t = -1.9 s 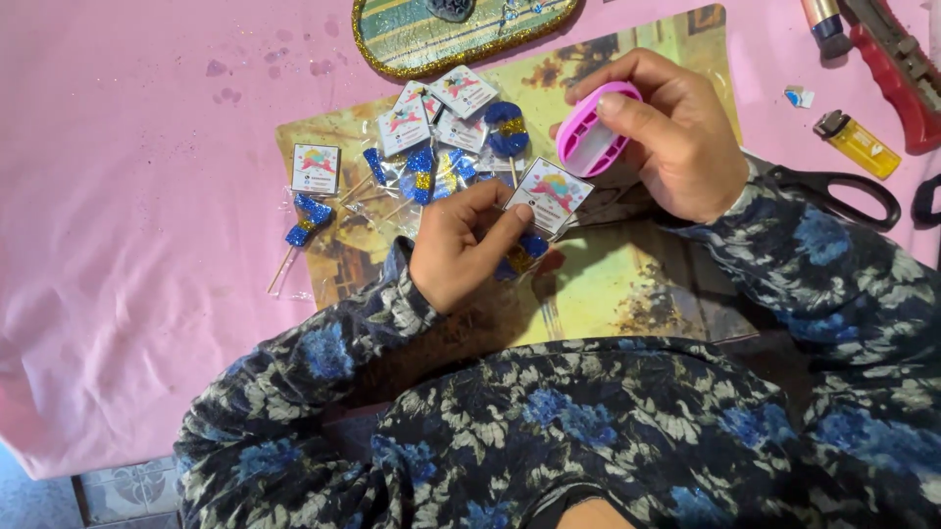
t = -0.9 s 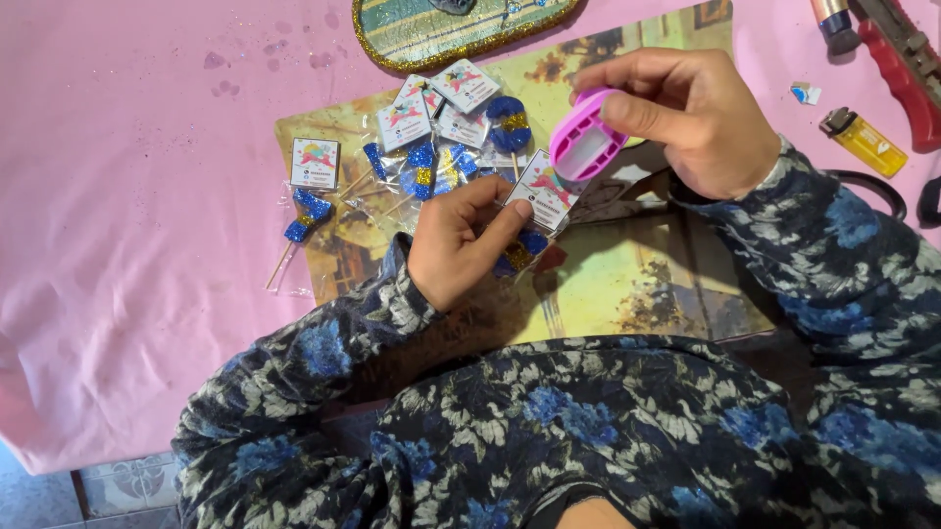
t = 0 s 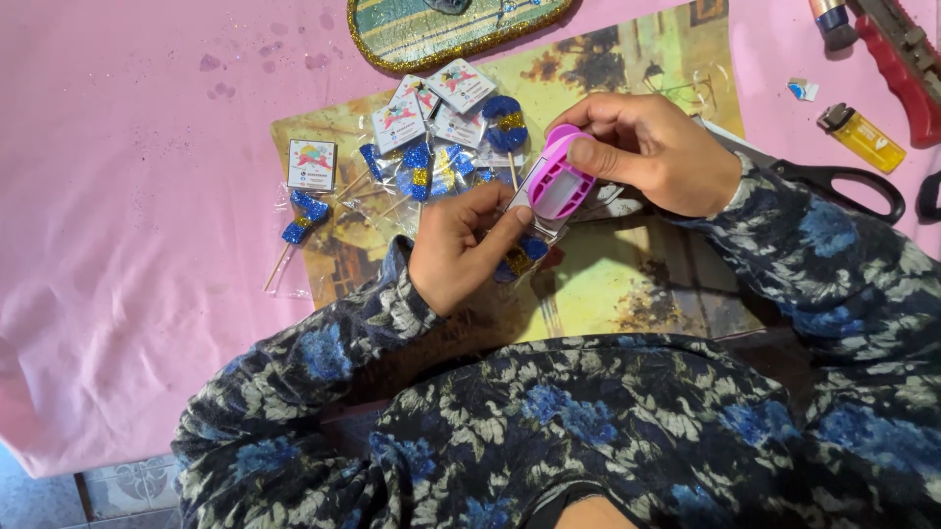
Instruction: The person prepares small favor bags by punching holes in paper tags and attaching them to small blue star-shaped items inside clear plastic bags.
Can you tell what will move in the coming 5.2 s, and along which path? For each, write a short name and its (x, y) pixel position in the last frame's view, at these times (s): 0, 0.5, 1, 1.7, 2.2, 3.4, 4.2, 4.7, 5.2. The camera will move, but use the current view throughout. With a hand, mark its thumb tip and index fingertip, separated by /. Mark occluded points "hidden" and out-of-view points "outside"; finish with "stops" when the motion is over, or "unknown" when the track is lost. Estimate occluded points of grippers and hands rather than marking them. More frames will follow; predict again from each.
pink paper hole punch: (560, 176) (561, 176) (561, 177) (545, 195) (546, 229) (550, 185) (549, 175) (549, 172) (551, 187)
clear tagged favor bag with blue glitter item: (523, 251) (523, 253) (523, 256) (508, 238) hidden (509, 262) (498, 263) (497, 265) (493, 276)
left hand: (528, 210)/(518, 230) (528, 211)/(524, 226) (528, 212)/(526, 226) (568, 247)/(532, 171) (565, 256)/(556, 187) (549, 207)/(557, 232) (524, 195)/(552, 232) (518, 197)/(550, 228) (526, 218)/(544, 244)
right hand: (566, 151)/(543, 143) (562, 152)/(544, 143) (565, 155)/(548, 143) (550, 198)/(544, 168) (545, 250)/(542, 191) (546, 139)/(553, 158) (618, 101)/(591, 109) (594, 247)/(547, 131) (620, 215)/(584, 105)

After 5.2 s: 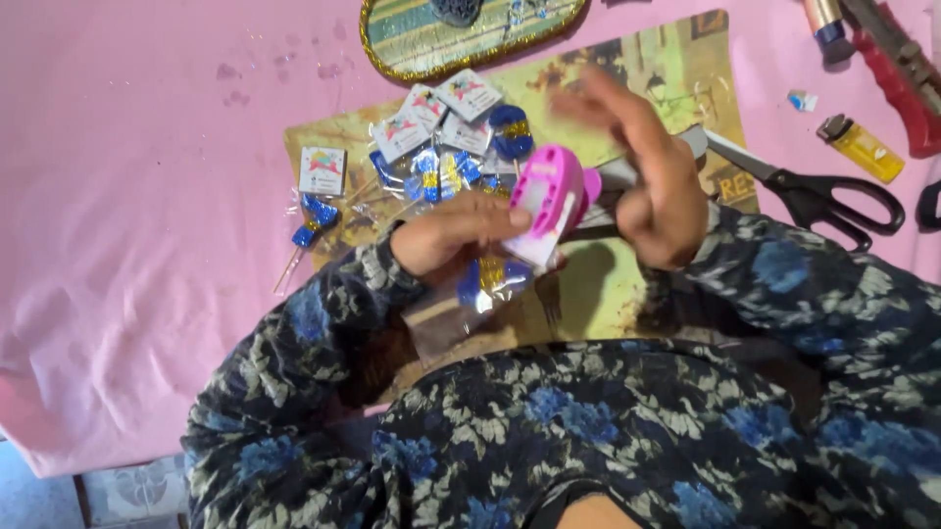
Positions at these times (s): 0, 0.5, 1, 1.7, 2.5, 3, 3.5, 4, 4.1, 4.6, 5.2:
pink paper hole punch: (551, 191) (559, 175) (598, 229) (590, 235) (600, 201) (596, 213) (596, 245) (579, 220) (571, 231) (568, 233) (584, 232)
clear tagged favor bag with blue glitter item: (494, 278) (499, 267) (524, 292) (518, 270) (525, 264) (538, 272) (523, 279) (503, 279) (502, 280) (500, 285) (522, 268)
left hand: (527, 222)/(544, 247) (524, 204)/(544, 233) (548, 240)/(560, 255) (544, 227)/(552, 248) (540, 213)/(550, 229) (549, 236)/(554, 252) (539, 251)/(533, 261) (524, 242)/(524, 255) (524, 242)/(519, 260) (520, 245)/(522, 260) (564, 291)/(557, 272)
right hand: (618, 218)/(584, 111) (586, 159)/(551, 164) (618, 245)/(630, 221) (618, 255)/(605, 252) (619, 243)/(637, 230) (588, 243)/(612, 178) (585, 271)/(597, 210) (596, 227)/(578, 187) (600, 226)/(582, 192) (583, 237)/(569, 194) (602, 268)/(613, 248)

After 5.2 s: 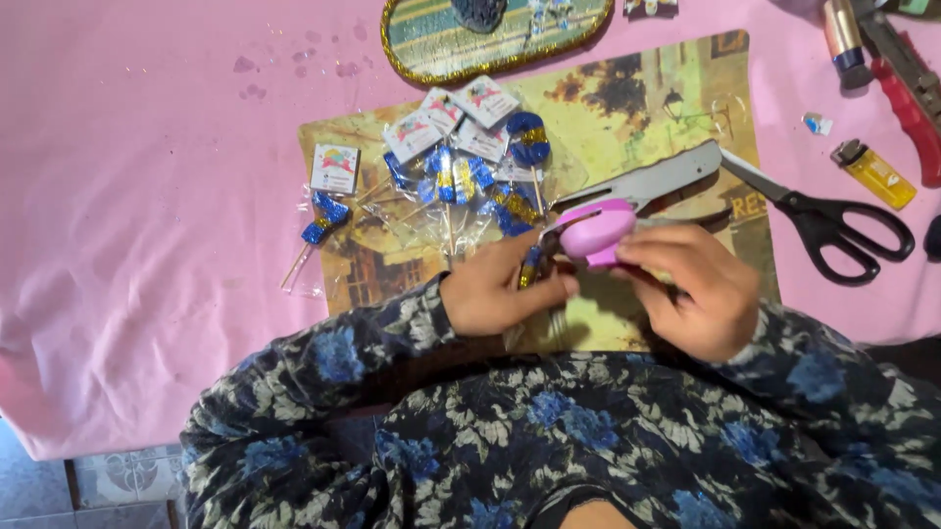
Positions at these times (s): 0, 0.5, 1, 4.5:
pink paper hole punch: (595, 232) (618, 246) (632, 199) outside
clear tagged favor bag with blue glitter item: (531, 266) (562, 253) (554, 228) (527, 180)
left hand: (573, 291)/(565, 271) (559, 277)/(562, 258) (554, 251)/(539, 222) outside
right hand: (612, 269)/(625, 249) (651, 283)/(629, 282) (651, 254)/(666, 239) outside

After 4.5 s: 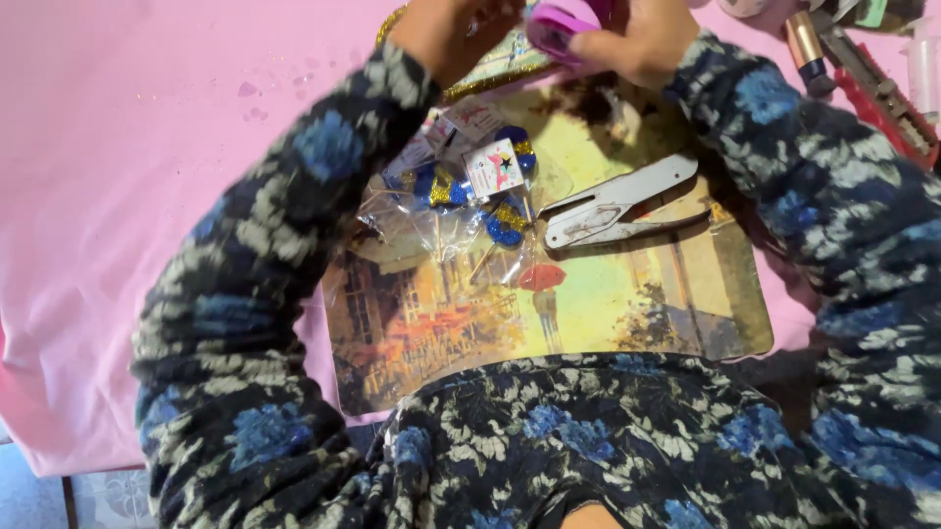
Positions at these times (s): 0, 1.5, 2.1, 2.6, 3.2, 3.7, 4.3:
pink paper hole punch: (565, 26) (630, 197) (591, 163) (578, 184) (580, 184) (561, 212) (556, 224)
clear tagged favor bag with blue glitter item: hidden hidden (321, 240) (472, 314) (530, 286) (529, 289) (527, 295)
left hand: (520, 34)/(522, 28) (416, 210)/(389, 192) (338, 229)/(313, 215) (486, 270)/(494, 263) (533, 252)/(522, 239) (535, 255)/(516, 217) (537, 263)/(521, 209)
right hand: (571, 40)/(588, 20) (686, 151)/(595, 174) (629, 114)/(560, 162) (593, 135)/(544, 147) (586, 135)/(552, 147) (557, 172)/(532, 174) (550, 192)/(517, 185)

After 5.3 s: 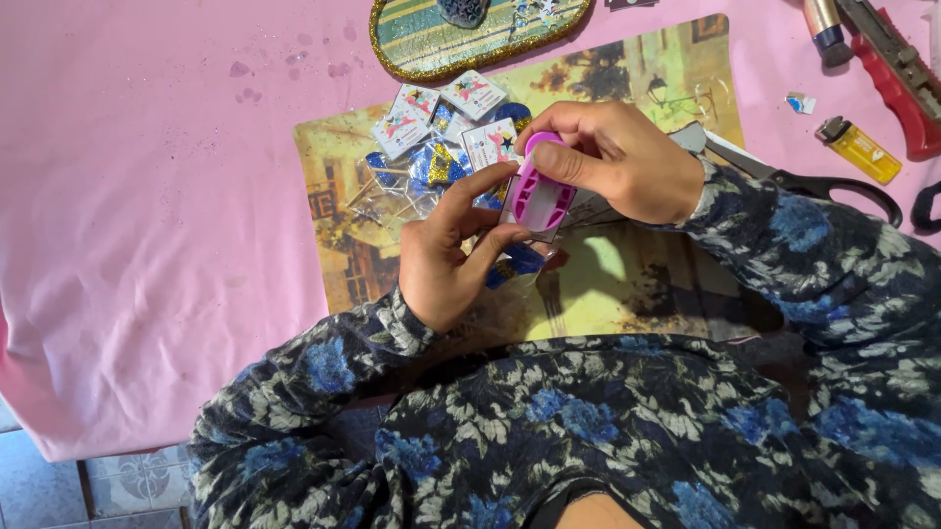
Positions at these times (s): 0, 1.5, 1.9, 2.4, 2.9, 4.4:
pink paper hole punch: (543, 184) (539, 183) (538, 182) (532, 194) (527, 198) (541, 160)
clear tagged favor bag with blue glitter item: (516, 260) (514, 260) (513, 259) (497, 234) (493, 229) (494, 253)
left hand: (525, 227)/(511, 169) (526, 230)/(506, 161) (522, 226)/(499, 156) (531, 226)/(521, 147) (523, 217)/(535, 136) (519, 221)/(527, 221)
right hand: (532, 155)/(511, 155) (522, 158)/(508, 150) (524, 161)/(512, 143) (520, 217)/(513, 153) (515, 222)/(512, 160) (573, 150)/(532, 124)

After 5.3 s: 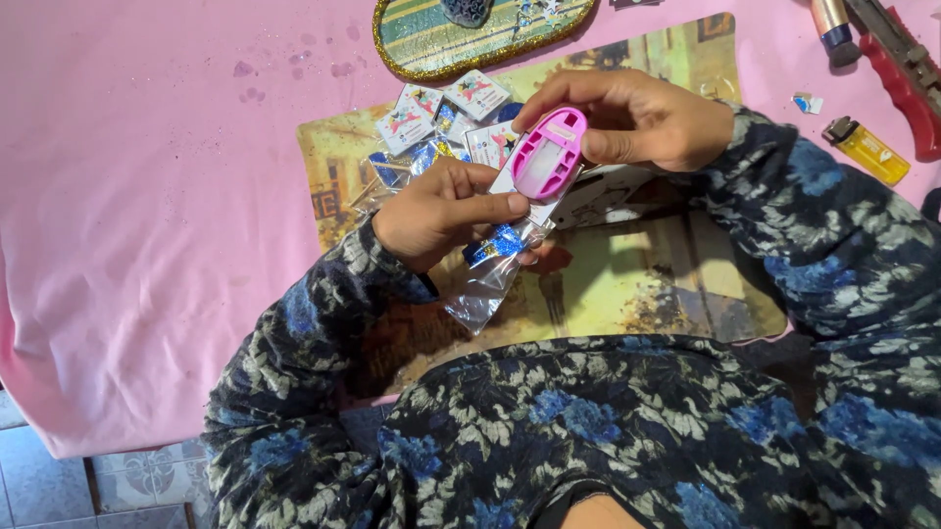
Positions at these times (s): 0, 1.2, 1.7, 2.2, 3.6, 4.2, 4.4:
pink paper hole punch: (550, 154) (596, 231) (602, 224) (591, 226) (585, 208) (630, 124) (638, 105)
clear tagged favor bag with blue glitter item: (498, 244) (526, 254) (531, 239) (536, 268) (543, 205) (424, 185) (464, 185)
left hand: (527, 210)/(538, 218) (569, 267)/(560, 279) (561, 246)/(572, 239) (570, 251)/(564, 263) (543, 203)/(533, 172) (453, 193)/(450, 190) (488, 194)/(479, 187)
right hand: (580, 143)/(524, 125) (635, 236)/(645, 208) (611, 251)/(616, 207) (608, 239)/(606, 210) (573, 241)/(578, 165) (646, 148)/(617, 104) (549, 185)/(533, 134)

